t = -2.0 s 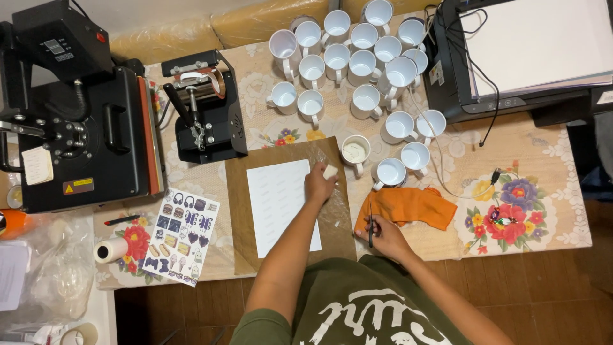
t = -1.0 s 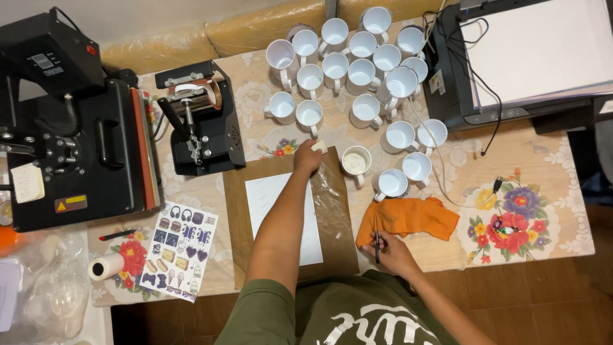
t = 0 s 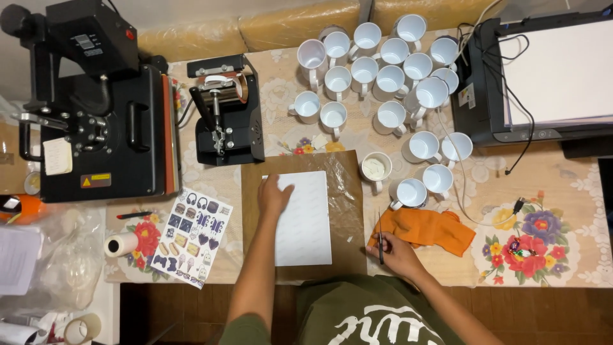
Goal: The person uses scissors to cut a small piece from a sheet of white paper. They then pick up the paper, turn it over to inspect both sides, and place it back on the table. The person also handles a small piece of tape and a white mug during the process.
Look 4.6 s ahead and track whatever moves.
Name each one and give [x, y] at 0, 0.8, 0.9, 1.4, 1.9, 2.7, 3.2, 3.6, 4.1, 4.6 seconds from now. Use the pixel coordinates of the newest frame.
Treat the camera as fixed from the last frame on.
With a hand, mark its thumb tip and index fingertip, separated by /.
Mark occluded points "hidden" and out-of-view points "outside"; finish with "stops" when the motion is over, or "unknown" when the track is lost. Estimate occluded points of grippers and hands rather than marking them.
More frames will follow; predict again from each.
white paper sheet: [299, 218] [299, 218] [299, 218] [297, 223] [294, 225] [270, 230] [274, 199] [271, 200] [267, 206] [262, 197]
black-handled scissors: [380, 242] [359, 235] [360, 233] [361, 242] [359, 245] [335, 286] stops
left hand: [292, 188]/[278, 178] [287, 219]/[267, 219] [288, 220]/[267, 219] [281, 222]/[268, 220] [279, 221]/[276, 216] [228, 249]/[257, 247] [216, 190]/[214, 166] [231, 191]/[228, 161] [229, 197]/[230, 182] [204, 187]/[199, 173]
right hand: [367, 250]/[375, 240] [353, 244]/[367, 239] [356, 244]/[370, 239] [364, 260]/[371, 256] [364, 263]/[367, 258] [379, 195]/[327, 190] [328, 208]/[325, 189] [328, 209]/[325, 191] [328, 213]/[322, 198] [346, 228]/[343, 199]

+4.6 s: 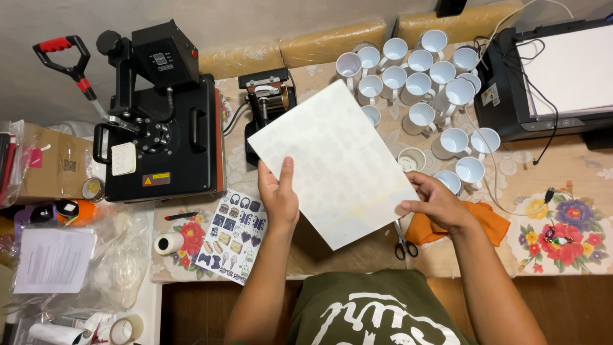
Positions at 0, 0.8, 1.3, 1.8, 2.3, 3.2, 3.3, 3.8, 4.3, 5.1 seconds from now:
white paper sheet: [337, 165] [376, 160] [381, 171] [374, 190] [360, 195] [356, 182] [356, 182] [362, 193] [348, 175] [334, 137]
left hand: [286, 159]/[280, 148] [296, 178]/[286, 152] [306, 194]/[305, 183] [311, 209]/[320, 185] [330, 188]/[333, 184] [313, 181]/[314, 178] [313, 181]/[314, 177] [319, 188]/[321, 184] [303, 173]/[303, 167] [288, 145]/[287, 140]
right hand: [400, 203]/[394, 179] [426, 172]/[440, 154] [433, 168]/[448, 149] [410, 169]/[404, 138] [398, 170]/[388, 153] [408, 177]/[416, 144] [406, 178]/[416, 144] [410, 181]/[421, 133] [398, 199]/[398, 164] [389, 213]/[402, 170]

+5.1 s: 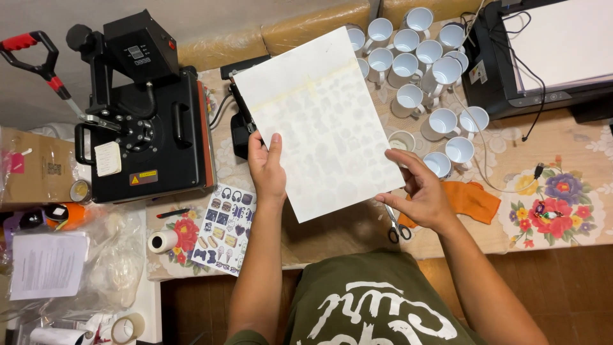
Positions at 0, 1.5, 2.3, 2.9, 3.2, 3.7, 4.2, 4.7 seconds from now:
white paper sheet: [319, 125] [339, 196] stops
black-handled scissors: [395, 223] [395, 216] [410, 231] [530, 213] [532, 211] [517, 214] [530, 218] [530, 218]
left hand: [272, 136]/[271, 130] [314, 193]/[308, 192] [316, 192]/[306, 192] [315, 190]/[306, 192] [315, 191]/[307, 194] stops
right hand: [377, 198]/[388, 155] [393, 232]/[392, 222] [405, 235]/[406, 228] [545, 193]/[538, 190] [543, 189]/[536, 188] [508, 209]/[512, 201] [408, 161]/[404, 155] [395, 161]/[394, 159]

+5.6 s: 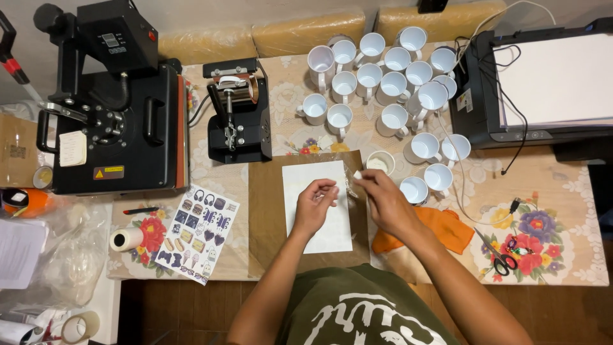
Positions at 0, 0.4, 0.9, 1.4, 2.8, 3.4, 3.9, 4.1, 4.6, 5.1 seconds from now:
small strip of white tape: [357, 175] [353, 194] [353, 204] [355, 205] hidden [338, 212] [328, 214] [314, 205] [299, 206] [299, 205]
left hand: [335, 189]/[334, 183] [349, 194]/[353, 194] [347, 206]/[353, 208] [352, 208]/[356, 212] [359, 145]/[363, 140] [332, 207]/[336, 207] [326, 217]/[326, 203] [318, 203]/[314, 193] [296, 202]/[287, 195] [296, 202]/[287, 194]
right hand: [369, 191]/[355, 182] [360, 206]/[353, 202] [363, 211]/[357, 204] [365, 211]/[357, 203] [394, 216]/[389, 211] [348, 219]/[343, 214] [340, 223]/[331, 218] [344, 209]/[343, 196] [338, 193]/[351, 188] [333, 192]/[342, 190]

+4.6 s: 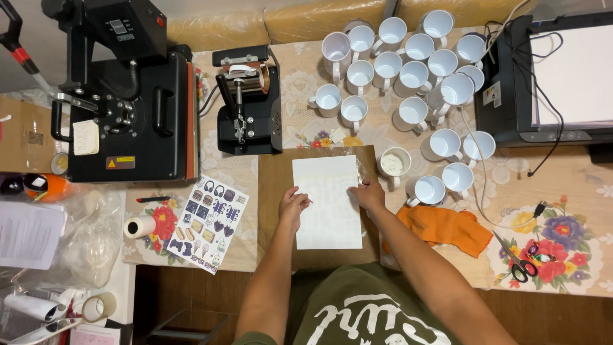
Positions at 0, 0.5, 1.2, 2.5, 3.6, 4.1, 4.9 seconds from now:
white paper sheet: [327, 202] [327, 202] [327, 201] [335, 195] [342, 224] stops
small strip of white tape: [309, 199] [309, 199] [310, 199] [334, 155] [341, 168] [304, 175] [289, 178]
left hand: [307, 196]/[298, 188] [307, 196]/[297, 187] [307, 196]/[297, 187] [336, 168]/[334, 137] [335, 181]/[340, 140] [290, 184]/[294, 140] [285, 187]/[279, 139]
right hand: [350, 188]/[363, 182] [345, 187]/[354, 185] [344, 182]/[357, 180] [352, 165]/[347, 161] [355, 178]/[349, 173] [369, 172]/[361, 166] [378, 171]/[370, 163]

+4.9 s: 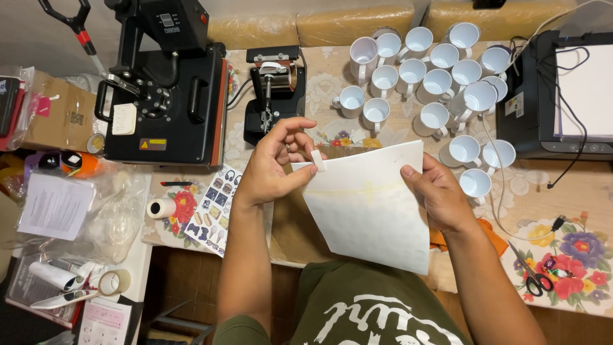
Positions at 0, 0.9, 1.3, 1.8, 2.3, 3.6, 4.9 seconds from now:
white paper sheet: [369, 203] [370, 200] [372, 194] [373, 195] [374, 196] [375, 197] [376, 220]
small strip of white tape: [318, 160] [320, 155] [323, 152] [325, 148] [328, 147] hidden hidden
left hand: [313, 169]/[312, 123] [320, 169]/[316, 126] [322, 167]/[318, 125] [323, 165]/[316, 126] [328, 160]/[325, 147] [335, 170]/[332, 179] [343, 210]/[342, 203]
right hand: [402, 162]/[394, 154] [407, 161]/[399, 155] [408, 161]/[401, 157] [409, 159]/[404, 156] [411, 158]/[405, 155] [411, 164]/[405, 164] [429, 162]/[433, 141]

